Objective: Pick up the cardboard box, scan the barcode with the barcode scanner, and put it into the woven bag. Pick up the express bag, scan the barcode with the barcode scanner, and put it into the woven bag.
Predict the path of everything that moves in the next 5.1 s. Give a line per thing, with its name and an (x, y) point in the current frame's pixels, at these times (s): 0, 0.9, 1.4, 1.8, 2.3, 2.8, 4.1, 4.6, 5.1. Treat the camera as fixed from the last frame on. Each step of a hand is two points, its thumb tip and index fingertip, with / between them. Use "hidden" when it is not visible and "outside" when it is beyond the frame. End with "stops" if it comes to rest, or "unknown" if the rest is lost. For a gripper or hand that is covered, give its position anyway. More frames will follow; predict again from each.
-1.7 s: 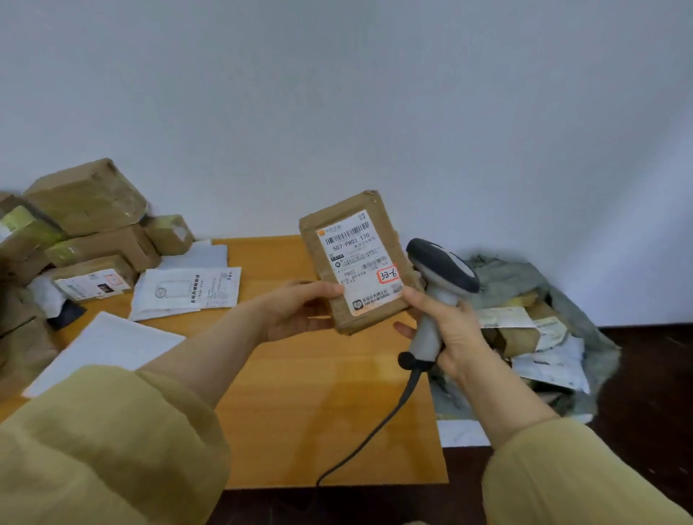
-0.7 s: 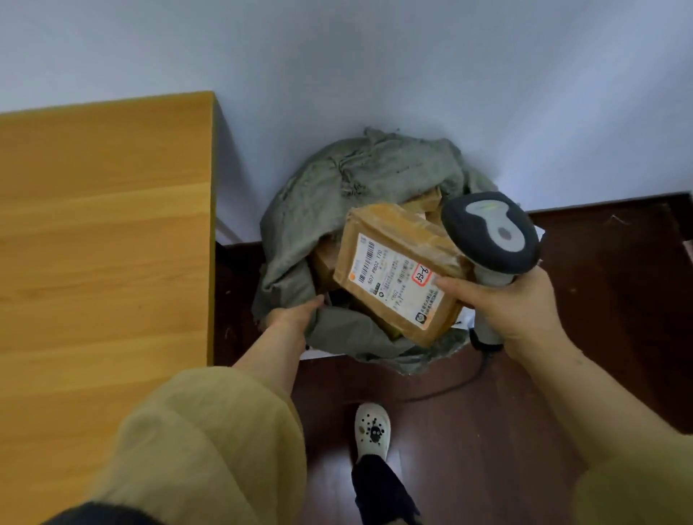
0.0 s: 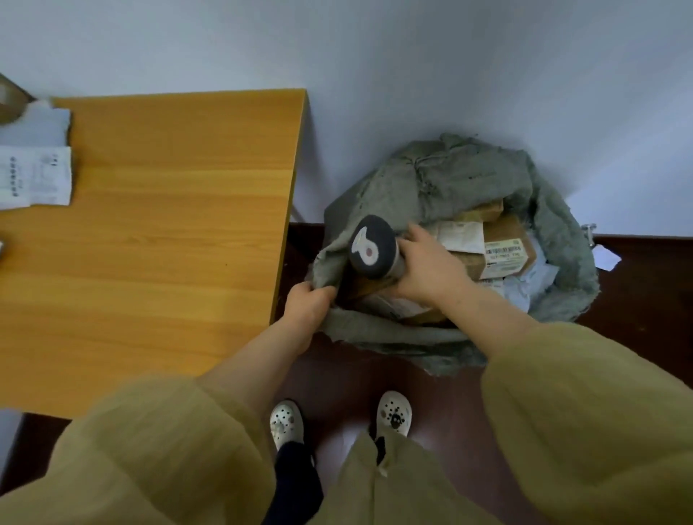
gray and black barcode scanner: (377, 251) (424, 304) (183, 322) outside outside outside (90, 314) (11, 307) outside
taped cardboard box with white label: (366, 288) (384, 286) stops
wide white padded express bag labeled 010: outside outside outside outside outside outside (86, 296) (20, 269) outside
gray-green woven bag: (455, 254) (440, 253) (433, 264) stops
left hand: (333, 292)/(333, 290) (330, 304)/(309, 281) (96, 307)/(70, 282) outside outside outside (73, 296)/(68, 222) (5, 249)/outside outside
right hand: (378, 286)/(383, 249) (397, 319)/(400, 321) (141, 335)/(140, 337) outside outside outside (58, 332)/(75, 323) outside outside

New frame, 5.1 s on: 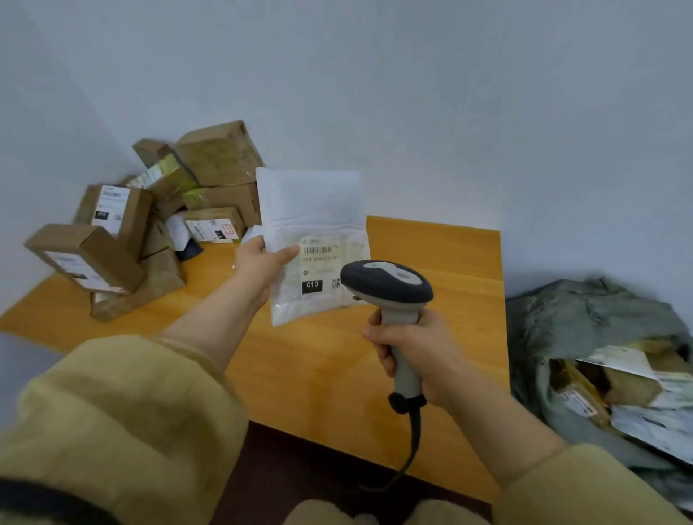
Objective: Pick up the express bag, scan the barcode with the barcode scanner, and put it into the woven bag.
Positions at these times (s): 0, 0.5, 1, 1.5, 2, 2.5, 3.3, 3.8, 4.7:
gray and black barcode scanner: (396, 314) (403, 309) (503, 305) outside outside outside (643, 303) (687, 368) (372, 327)
wide white padded express bag labeled 010: (313, 245) (314, 233) (388, 255) (588, 328) outside (661, 393) (569, 323) (588, 338) (588, 338)
gray-green woven bag: (606, 373) (606, 373) (606, 373) (606, 373) (622, 378) (610, 372) (595, 364) (601, 373) (604, 375)
left hand: (299, 249)/(288, 240) (299, 240)/(290, 231) (361, 257)/(361, 252) (558, 309)/(547, 313) (596, 358)/(577, 320) (565, 278)/(555, 288) (539, 272)/(529, 264) (552, 312)/(563, 277) (299, 325)/(289, 303)
right hand: (361, 333)/(372, 331) (365, 329)/(378, 326) (463, 300)/(483, 295) (691, 375)/outside outside outside (620, 311)/(633, 306) (654, 366)/(660, 369) (343, 337)/(348, 331)

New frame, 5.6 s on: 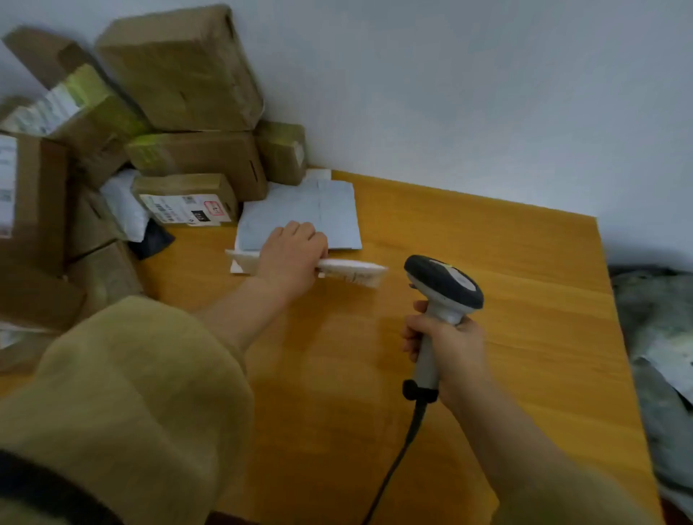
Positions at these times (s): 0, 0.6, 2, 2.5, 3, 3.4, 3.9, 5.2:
gray and black barcode scanner: (440, 312) (437, 344) (490, 405) (628, 484) outside outside outside outside
narrow white express bag labeled 060: (314, 267) (314, 335) (368, 342) (417, 309) (493, 374) (559, 366) (584, 347) outside
gray-green woven bag: (658, 373) (658, 373) (658, 373) (658, 373) (658, 373) (658, 373) (658, 373) (640, 385)
left hand: (312, 261)/(322, 247) (298, 339)/(309, 302) (354, 353)/(364, 299) (412, 341)/(406, 321) (506, 443)/(494, 408) (586, 437)/(568, 398) (607, 403)/(603, 379) outside/(685, 340)
right hand: (406, 320)/(411, 311) (404, 358)/(407, 350) (449, 406)/(456, 397) (563, 478)/(557, 441) outside outside outside outside

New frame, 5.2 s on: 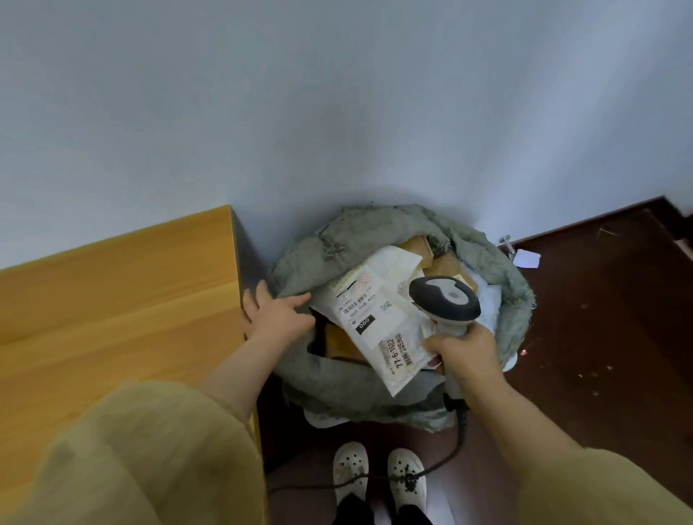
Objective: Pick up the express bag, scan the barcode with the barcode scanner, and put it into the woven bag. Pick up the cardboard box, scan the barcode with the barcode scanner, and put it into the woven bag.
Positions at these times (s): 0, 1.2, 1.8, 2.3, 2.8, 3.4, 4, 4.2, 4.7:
gray and black barcode scanner: (448, 319) outside outside outside outside outside outside outside outside
narrow white express bag labeled 060: (376, 326) (338, 288) stops
gray-green woven bag: (401, 314) (273, 332) stops
left hand: (309, 317)/(307, 291) (163, 459)/(166, 388) outside outside outside outside outside outside outside
right hand: (429, 347)/(433, 333) outside outside outside outside outside outside outside outside

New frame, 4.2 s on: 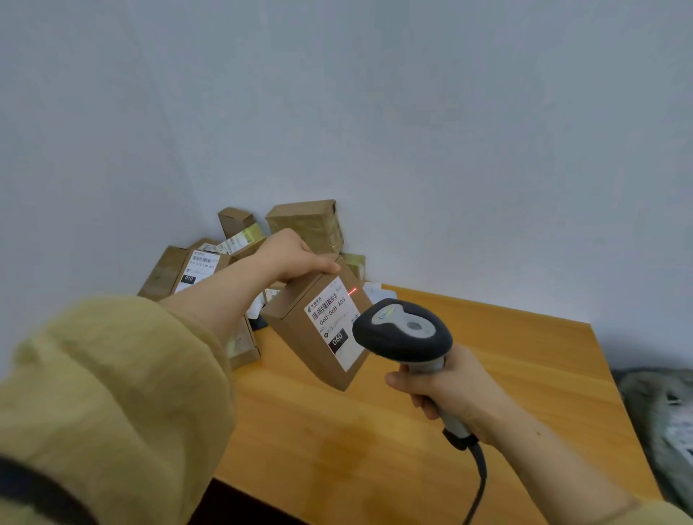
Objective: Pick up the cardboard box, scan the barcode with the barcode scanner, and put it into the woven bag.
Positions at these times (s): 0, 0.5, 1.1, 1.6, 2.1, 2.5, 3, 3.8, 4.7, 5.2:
gray and black barcode scanner: (415, 354) (427, 348) (448, 335) outside outside outside outside outside outside outside
flat cardboard box labeled 060: (319, 322) (338, 312) (367, 304) (567, 401) outside outside outside outside outside outside
gray-green woven bag: (657, 433) (657, 433) (657, 433) (657, 433) (657, 433) (657, 433) (657, 433) outside outside outside
left hand: (340, 265)/(321, 272) (354, 258)/(331, 267) (385, 258)/(362, 264) (577, 337)/(552, 347) outside outside outside outside outside outside
right hand: (385, 378)/(404, 381) (399, 369)/(414, 369) (420, 351)/(429, 349) outside/(683, 457) outside outside outside outside outside outside

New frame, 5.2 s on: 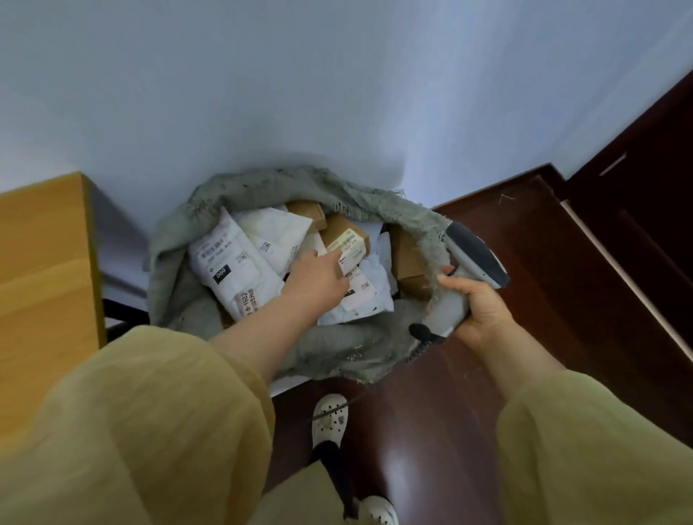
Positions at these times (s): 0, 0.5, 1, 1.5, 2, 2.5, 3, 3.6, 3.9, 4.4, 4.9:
gray and black barcode scanner: (461, 281) (392, 419) outside hidden hidden outside outside hidden hidden hidden hidden
gray-green woven bag: (303, 273) (296, 248) stops
left hand: (346, 274)/(339, 249) (281, 410)/(258, 350) outside unknown
right hand: (433, 281)/(438, 270) (351, 422)/(341, 410) outside unknown

